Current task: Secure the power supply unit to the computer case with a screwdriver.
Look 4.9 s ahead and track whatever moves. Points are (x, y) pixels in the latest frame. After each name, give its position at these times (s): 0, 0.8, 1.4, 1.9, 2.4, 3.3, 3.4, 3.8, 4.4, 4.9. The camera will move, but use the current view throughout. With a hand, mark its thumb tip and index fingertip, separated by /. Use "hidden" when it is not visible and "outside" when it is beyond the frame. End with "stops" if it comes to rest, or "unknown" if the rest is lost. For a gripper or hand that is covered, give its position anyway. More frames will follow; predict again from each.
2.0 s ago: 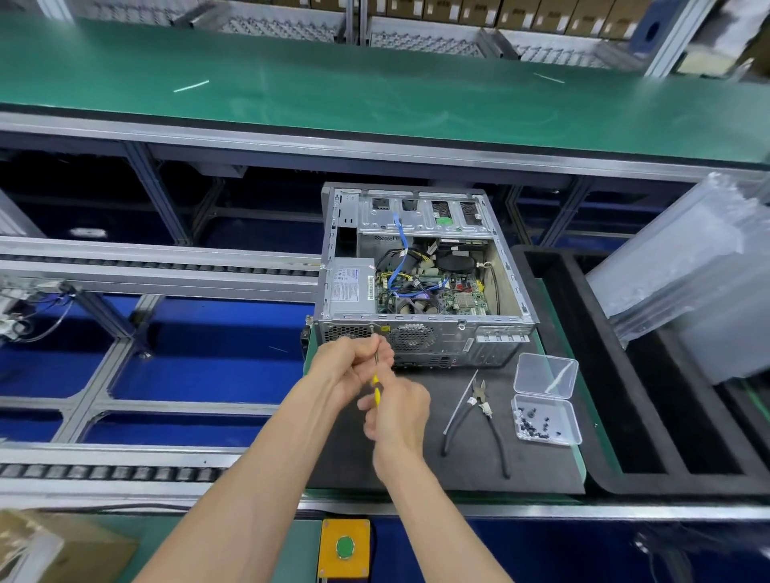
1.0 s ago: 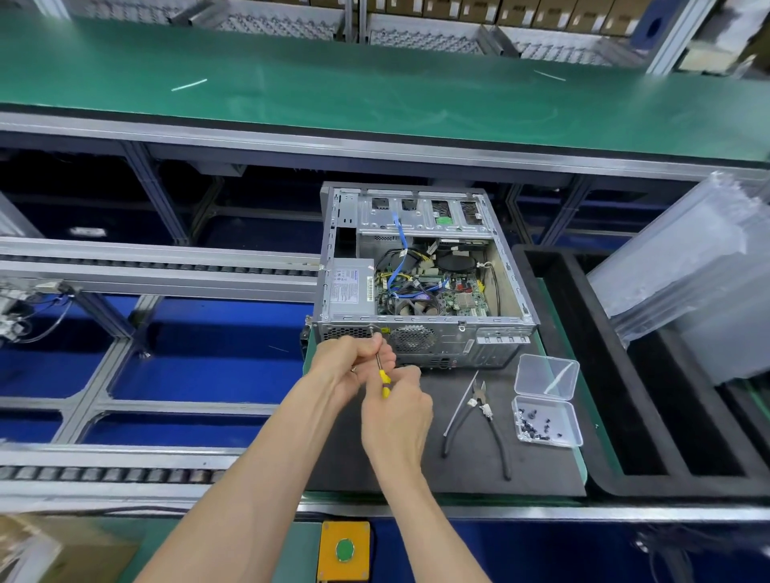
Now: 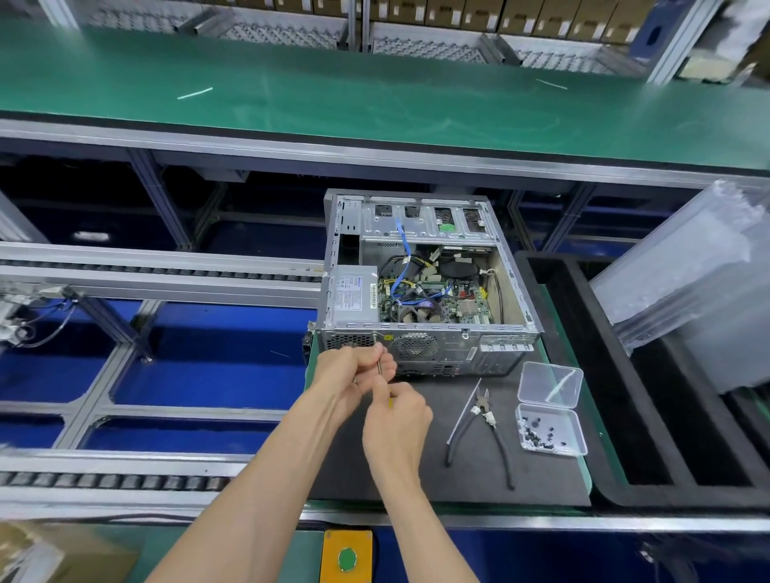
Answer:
yellow and black screwdriver: (381, 374) (384, 385) (378, 388) (385, 400) (368, 400) (377, 401) (380, 404) (355, 422) (343, 417) (348, 419)
left hand: (383, 352)/(388, 357) (382, 359)/(387, 359) (385, 351)/(386, 358) (344, 349)/(369, 358) (333, 363)/(371, 358) (352, 405)/(367, 399) (348, 403)/(361, 399) (334, 382)/(341, 378) (326, 377)/(332, 373) (336, 379)/(342, 376)
right hand: (384, 381)/(375, 404) (383, 381)/(381, 404) (383, 378)/(367, 385) (381, 378)/(367, 392) (350, 404)/(365, 413) (353, 403)/(349, 414) (353, 403)/(357, 421) (352, 425)/(343, 440) (341, 415)/(334, 432) (344, 415)/(338, 424)

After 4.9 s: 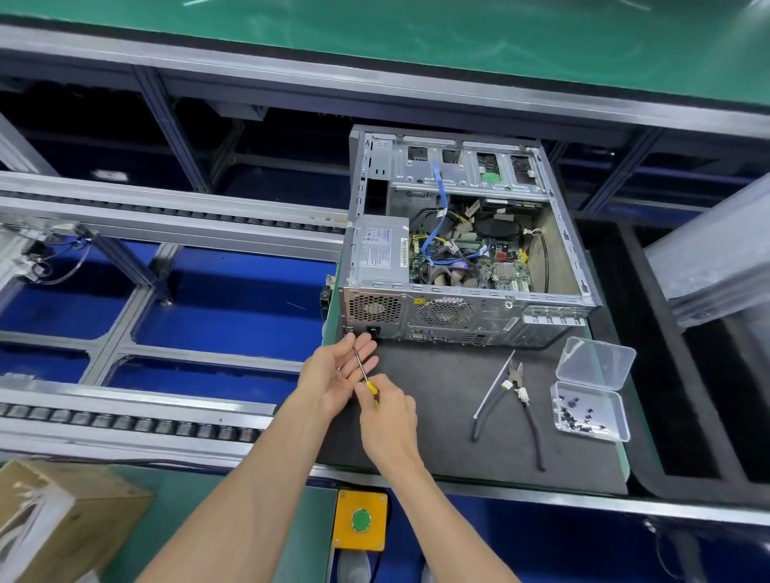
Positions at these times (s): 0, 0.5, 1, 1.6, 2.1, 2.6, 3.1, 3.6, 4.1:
yellow and black screwdriver: (368, 383) (354, 373) (351, 371) (352, 378) stops
left hand: (356, 340)/(364, 337) (354, 347)/(354, 340) (353, 346)/(359, 344) (356, 348)/(356, 342) (358, 348)/(361, 350) (354, 348)/(359, 350) (360, 343)/(354, 350) (356, 353)/(361, 359) (357, 341)/(365, 357)
right hand: (364, 380)/(358, 389) (350, 370)/(341, 388) (352, 373)/(345, 387) (350, 375)/(341, 389) (346, 374)/(351, 389) (357, 375)/(345, 391) (346, 380)/(344, 393) (356, 377)/(338, 401) (367, 380)/(343, 394)

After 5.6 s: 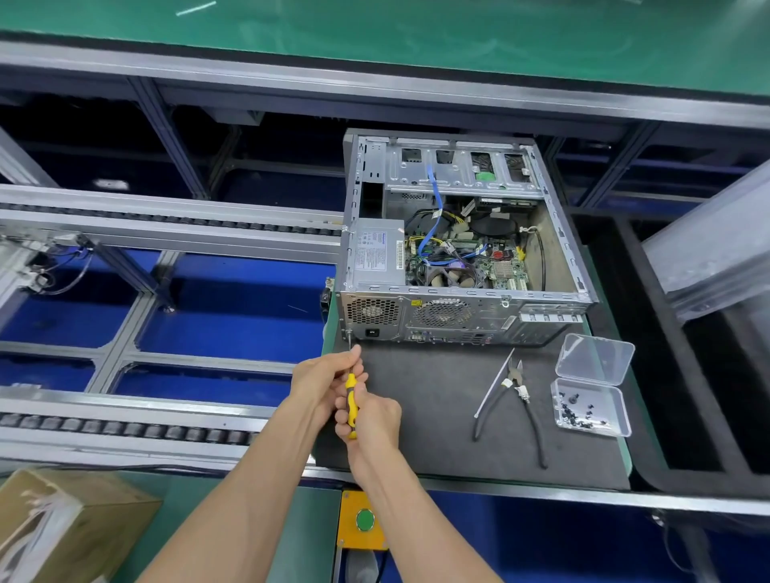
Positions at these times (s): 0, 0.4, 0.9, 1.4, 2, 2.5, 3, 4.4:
yellow and black screwdriver: (351, 382) (358, 381) (392, 372) (422, 364) (404, 390) (403, 390) (400, 395) (400, 388)
left hand: (362, 350)/(359, 361) (354, 349)/(365, 362) (356, 340)/(404, 347) (395, 368)/(408, 366) (373, 337)/(386, 340) (381, 334)/(391, 342) (394, 349)/(398, 351) (397, 344)/(398, 349)
right hand: (356, 379)/(336, 395) (367, 380)/(347, 390) (385, 372)/(391, 379) (402, 370)/(395, 371) (403, 392)/(397, 402) (402, 392)/(393, 398) (399, 392)/(392, 402) (398, 385)/(394, 392)

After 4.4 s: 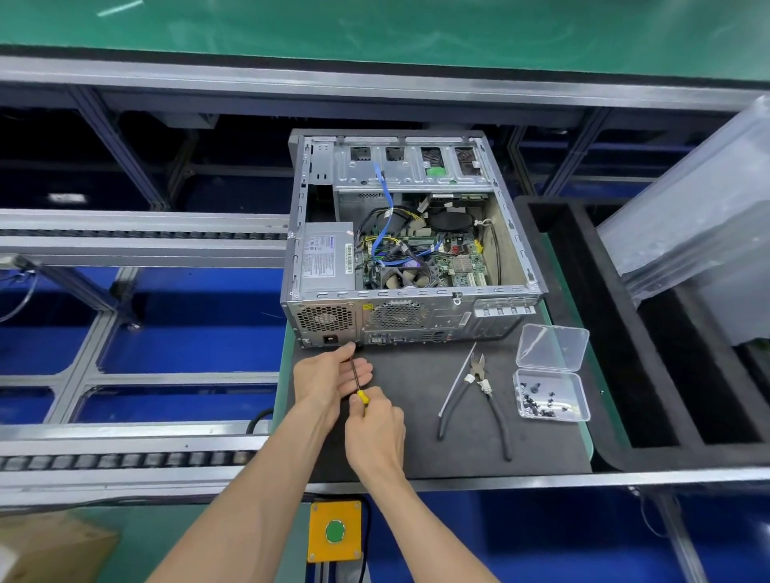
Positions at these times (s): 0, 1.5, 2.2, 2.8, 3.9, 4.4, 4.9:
left hand: (357, 349)/(358, 354) (355, 351)/(358, 351) (354, 356)/(361, 354) (359, 371)/(366, 367) (368, 368)/(365, 370) (350, 377)/(362, 373) (368, 366)/(363, 372)
right hand: (358, 391)/(356, 399) (358, 396)/(360, 404) (357, 393)/(360, 401) (363, 387)/(363, 396) (359, 398)/(367, 407) (375, 390)/(350, 406) (368, 386)/(358, 407)

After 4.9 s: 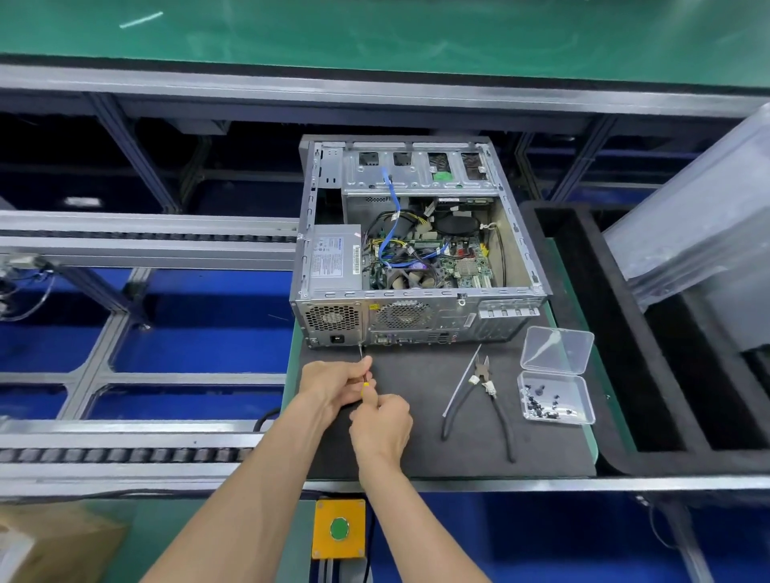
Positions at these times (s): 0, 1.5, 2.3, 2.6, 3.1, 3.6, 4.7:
yellow and black screwdriver: (366, 382) (351, 358) (342, 329) (337, 334) (332, 378) (316, 368) (308, 360)
left hand: (374, 365)/(369, 371) (326, 324)/(372, 329) (310, 279)/(321, 275) (304, 279)/(316, 281) (328, 319)/(338, 321) (311, 324)/(324, 316) (314, 310)/(314, 314)
right hand: (373, 385)/(363, 406) (343, 368)/(354, 385) (340, 332)/(330, 358) (337, 336)/(331, 367) (329, 380)/(317, 404) (315, 369)/(304, 389) (315, 357)/(289, 378)

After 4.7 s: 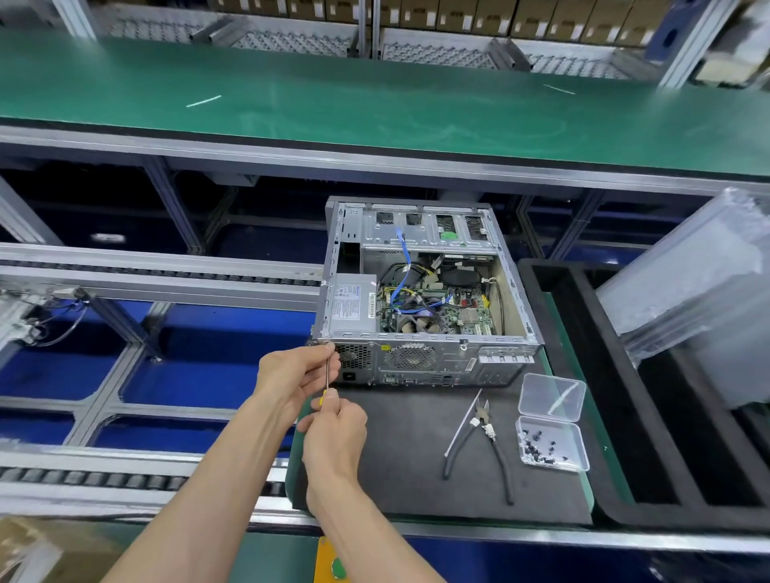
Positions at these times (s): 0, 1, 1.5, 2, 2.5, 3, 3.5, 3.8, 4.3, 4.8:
left hand: (333, 348)/(332, 351) (341, 356)/(326, 362) (329, 371)/(340, 368) (341, 362)/(333, 368) (328, 369)/(342, 367) (341, 359)/(335, 369) (334, 369)/(335, 371) (338, 364)/(332, 371) (346, 363)/(337, 370) (349, 361)/(337, 370)
right hand: (332, 389)/(309, 407) (315, 398)/(315, 416) (338, 384)/(320, 413) (304, 398)/(318, 403) (345, 393)/(321, 410) (318, 394)/(311, 410) (323, 386)/(318, 410) (318, 400)/(307, 416) (335, 384)/(332, 409) (338, 382)/(331, 410)

